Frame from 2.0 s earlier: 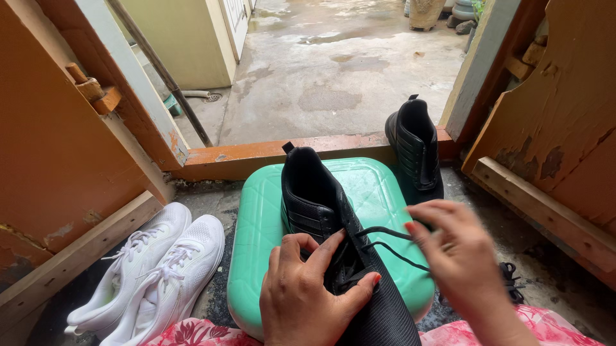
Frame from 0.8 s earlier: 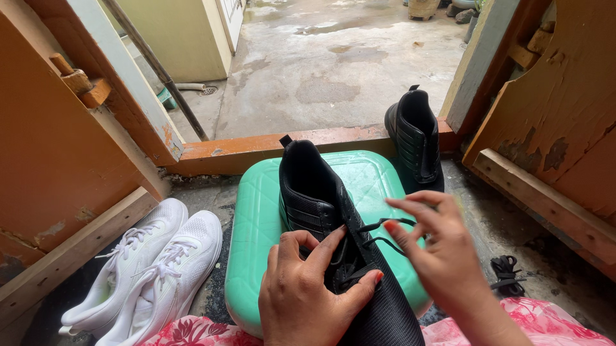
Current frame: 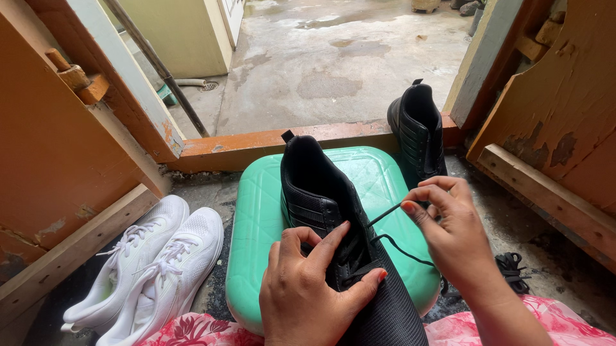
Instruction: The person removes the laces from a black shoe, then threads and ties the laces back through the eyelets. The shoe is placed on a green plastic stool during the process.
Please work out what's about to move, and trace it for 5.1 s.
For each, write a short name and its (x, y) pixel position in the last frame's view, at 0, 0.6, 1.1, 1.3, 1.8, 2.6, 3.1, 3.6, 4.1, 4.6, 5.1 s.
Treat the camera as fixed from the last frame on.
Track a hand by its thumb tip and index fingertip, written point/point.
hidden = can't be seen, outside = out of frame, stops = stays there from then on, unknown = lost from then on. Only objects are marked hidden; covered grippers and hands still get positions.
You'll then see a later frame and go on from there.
black sneaker: (341, 236) (343, 237) (344, 253) (345, 256) (340, 252) (340, 252) (340, 252) (340, 252) (340, 252) (334, 247) (327, 242)
black shoelace: (383, 223) (380, 235) (410, 236) (411, 244) (388, 249) (356, 242) (339, 256) (349, 243) (375, 244) (364, 254) (356, 256)
left hand: (379, 280)/(343, 226) (387, 292)/(346, 219) (388, 303)/(337, 222) (385, 301)/(335, 220) outside/(409, 330) (235, 236)/(246, 244) (232, 233)/(246, 247) (249, 238)/(263, 267) (310, 259)/(305, 252) (319, 205)/(315, 194) (297, 203)/(308, 210)
right hand: (401, 208)/(406, 203) (382, 249)/(390, 242) (507, 266)/(510, 273) (505, 282)/(513, 291) outside (477, 268)/(475, 285) (418, 273)/(411, 244) (436, 237)/(425, 226) (421, 211)/(411, 196) (356, 233)/(351, 215) (348, 251)/(344, 237)

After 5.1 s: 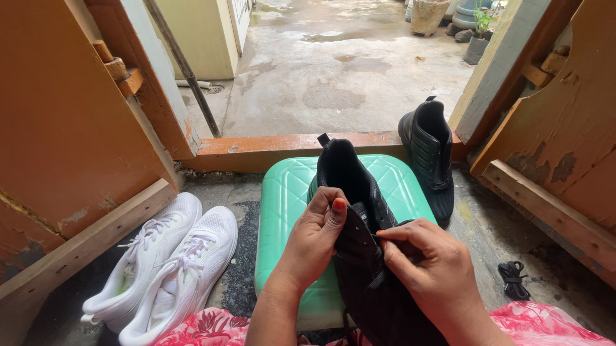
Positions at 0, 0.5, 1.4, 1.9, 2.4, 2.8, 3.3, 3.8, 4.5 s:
black shoelace: (379, 258) (378, 258) (378, 255) (378, 255) (377, 257) (366, 243) (341, 247) (375, 250) (341, 232)
left hand: (342, 202)/(348, 210) (346, 204)/(349, 205) (371, 253)/(365, 234) (370, 247)/(362, 236) (355, 233)/(348, 231) (276, 215)/(276, 204) (175, 200)/(156, 200) (364, 240)/(349, 232) (203, 213)/(194, 222)
right hand: (388, 249)/(383, 236) (380, 245)/(372, 240) (378, 240)/(370, 241) (381, 240)/(372, 238) (395, 226)/(376, 232) (409, 213)/(377, 230) (409, 214)/(377, 233) (406, 218)/(377, 233) (403, 230)/(380, 233)

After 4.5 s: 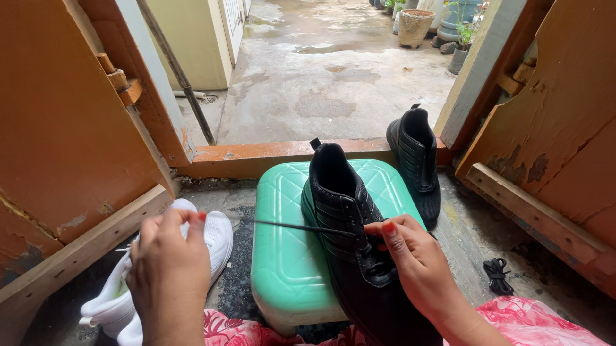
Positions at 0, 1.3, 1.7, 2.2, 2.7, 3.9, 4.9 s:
black sneaker: (361, 242) (363, 235) (362, 237) (364, 234) (365, 221) (371, 226) (372, 231)
black shoelace: (332, 233) (344, 234) (342, 238) (367, 241) (367, 236) (376, 223) (387, 224)
left hand: (201, 215)/(192, 224) (292, 220)/(284, 218) (296, 227)/(286, 220) (345, 238)/(335, 220) (330, 224)/(329, 218) (381, 239)/(368, 203) (388, 245)/(356, 201)
right hand: (388, 226)/(367, 231) (357, 278)/(387, 201) (353, 279)/(383, 203) (388, 228)/(382, 212) (400, 218)/(395, 225) (424, 231)/(412, 224) (578, 257)/(581, 250)

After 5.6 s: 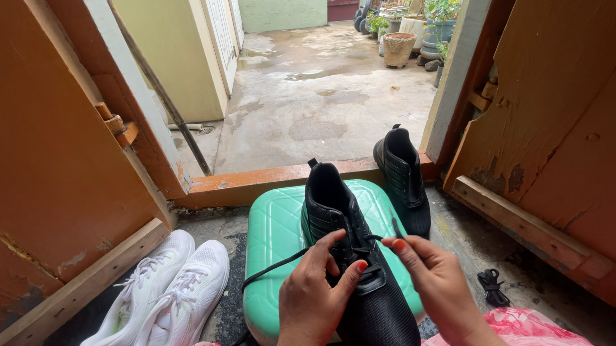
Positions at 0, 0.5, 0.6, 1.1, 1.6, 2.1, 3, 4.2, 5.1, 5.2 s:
black sneaker: (352, 255) (349, 253) (349, 253) (349, 253) (344, 247) stops
black shoelace: (369, 250) (363, 249) (361, 249) (362, 254) (351, 247) (342, 242) (334, 245) (303, 244) (298, 235) (299, 237)
left hand: (363, 263)/(339, 235) (355, 252)/(352, 250) (354, 252)/(352, 249) (357, 259)/(332, 233) (349, 240)/(321, 227) (346, 238)/(324, 220) (326, 234)/(322, 230) (288, 228)/(273, 211) (174, 229)/(172, 242) (168, 231)/(166, 244)
right hand: (401, 248)/(388, 246) (366, 281)/(360, 264) (367, 274)/(361, 254) (376, 253)/(370, 246) (359, 245)/(358, 235) (350, 238)/(345, 228) (342, 245)/(336, 215) (337, 260)/(339, 224) stops

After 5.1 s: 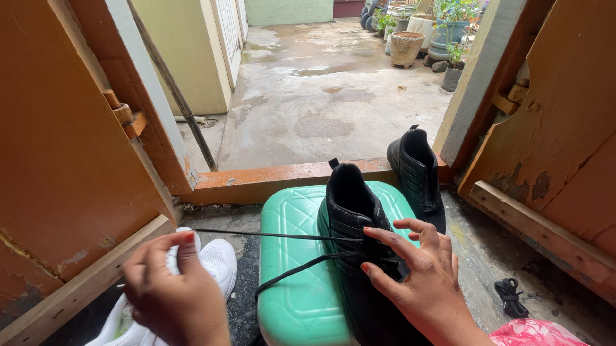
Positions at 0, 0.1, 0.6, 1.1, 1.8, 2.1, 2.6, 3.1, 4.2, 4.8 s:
black shoelace: (322, 242) (323, 244) (346, 245) (339, 248) (352, 249) (351, 250) (348, 257) (377, 250) (376, 247) (380, 255)
left hand: (188, 234)/(185, 247) (180, 235)/(177, 249) (352, 250)/(336, 227) (328, 242)/(319, 240) (354, 270)/(345, 246) (346, 282)/(334, 277) (293, 278)/(287, 290) (382, 237)/(356, 241) (374, 222)/(350, 215) (393, 271)/(409, 254)
right hand: (362, 270)/(366, 231) (362, 271)/(365, 231) (367, 272)/(369, 230) (367, 273)/(367, 230) (369, 273)/(369, 231) (392, 253)/(396, 220) (387, 275)/(398, 238) (395, 271)/(382, 210) (387, 214)/(378, 209) (369, 323)/(361, 283)

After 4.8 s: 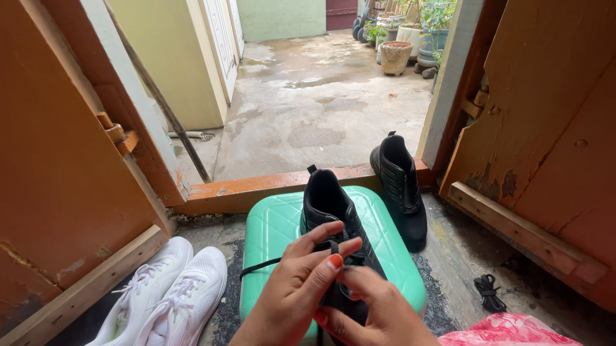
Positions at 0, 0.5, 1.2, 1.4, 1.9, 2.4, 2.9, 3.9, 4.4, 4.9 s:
black shoelace: (333, 250) (325, 271) (333, 282) (343, 266) (343, 259) (330, 256) (335, 246) (354, 247) (356, 249) (354, 252)
left hand: (336, 261)/(357, 248) (245, 253)/(261, 245) (279, 287)/(265, 274) (348, 288)/(347, 267) (349, 276)/(350, 264) (336, 259)/(329, 254) (338, 254)/(335, 241) (347, 233)/(346, 231) stops
right hand: (324, 311)/(322, 277) (389, 277)/(386, 293) (386, 275)/(377, 273) (365, 281)/(355, 272) (362, 272)/(359, 270) (344, 224)/(339, 205) (374, 211)/(354, 228) (372, 235)/(362, 221) (365, 239)/(356, 226) (360, 243)/(354, 227)

